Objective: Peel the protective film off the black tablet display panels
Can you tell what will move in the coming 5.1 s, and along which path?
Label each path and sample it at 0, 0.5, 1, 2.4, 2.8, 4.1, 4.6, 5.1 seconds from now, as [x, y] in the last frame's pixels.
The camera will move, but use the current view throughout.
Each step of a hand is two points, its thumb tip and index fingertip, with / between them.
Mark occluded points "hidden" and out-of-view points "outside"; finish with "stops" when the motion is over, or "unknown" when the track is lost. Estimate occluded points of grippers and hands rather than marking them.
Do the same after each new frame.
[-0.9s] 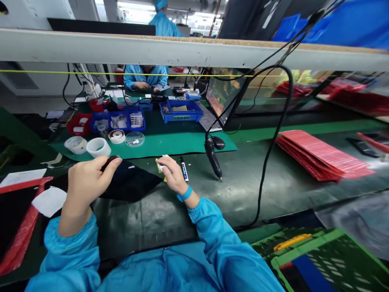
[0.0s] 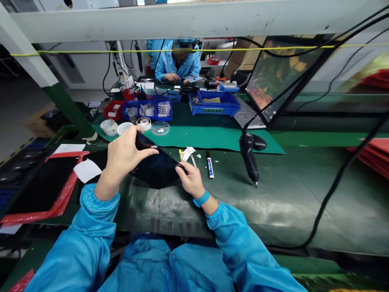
black tablet display panel: [154, 165] [159, 168] [174, 153] [185, 156] [186, 156] [180, 161] [191, 157] [188, 159]
left hand: [154, 149]/[142, 133] [161, 147]/[158, 131] [168, 138]/[164, 130] [189, 179]/[194, 162] [192, 180]/[196, 173] [177, 158]/[178, 143] [191, 183]/[192, 167] [191, 177]/[193, 160]
right hand: [176, 167]/[174, 168] [174, 171]/[174, 173] [194, 153]/[184, 157] [211, 148]/[187, 151] [210, 150]/[189, 149] unknown

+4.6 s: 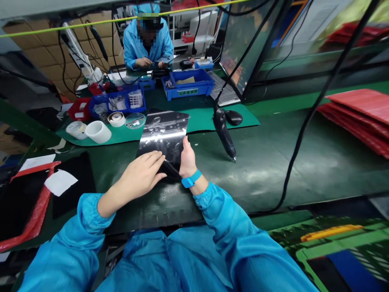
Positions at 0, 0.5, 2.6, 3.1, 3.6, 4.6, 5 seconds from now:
black tablet display panel: [163, 147] [157, 150] [167, 142] [156, 151] [152, 144] [140, 140] [144, 143]
left hand: [165, 174]/[165, 157] [163, 168]/[163, 150] [149, 154]/[146, 144] [155, 150]/[136, 131] [134, 135]/[133, 128] unknown

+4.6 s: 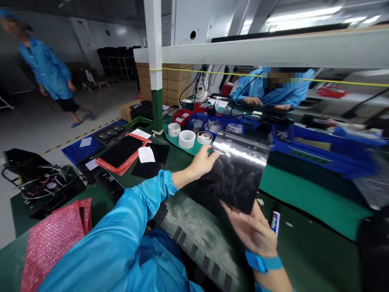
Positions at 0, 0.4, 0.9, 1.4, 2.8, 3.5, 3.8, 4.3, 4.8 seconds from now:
black tablet display panel: [236, 172] [233, 176] [229, 177] [221, 179] [218, 196] [213, 200] [213, 202] [214, 208] [212, 202]
right hand: [239, 209]/[245, 185] [232, 197]/[238, 186] [230, 197]/[234, 186] [228, 203]/[220, 191] [235, 204]/[231, 215] [229, 205]/[229, 220] [232, 205]/[228, 218] [232, 211]/[231, 223] [233, 209]/[229, 219]

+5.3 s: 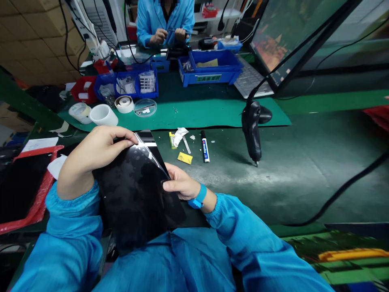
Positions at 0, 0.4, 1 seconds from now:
black tablet display panel: [137, 193] [128, 230] [118, 242]
clear protective film: [136, 191] [128, 220] [119, 231]
left hand: [135, 141]/[138, 144] [137, 160]/[141, 167] [128, 161]/[135, 170]
right hand: [163, 188]/[151, 172] [171, 234]/[143, 211] [181, 132]/[180, 130]

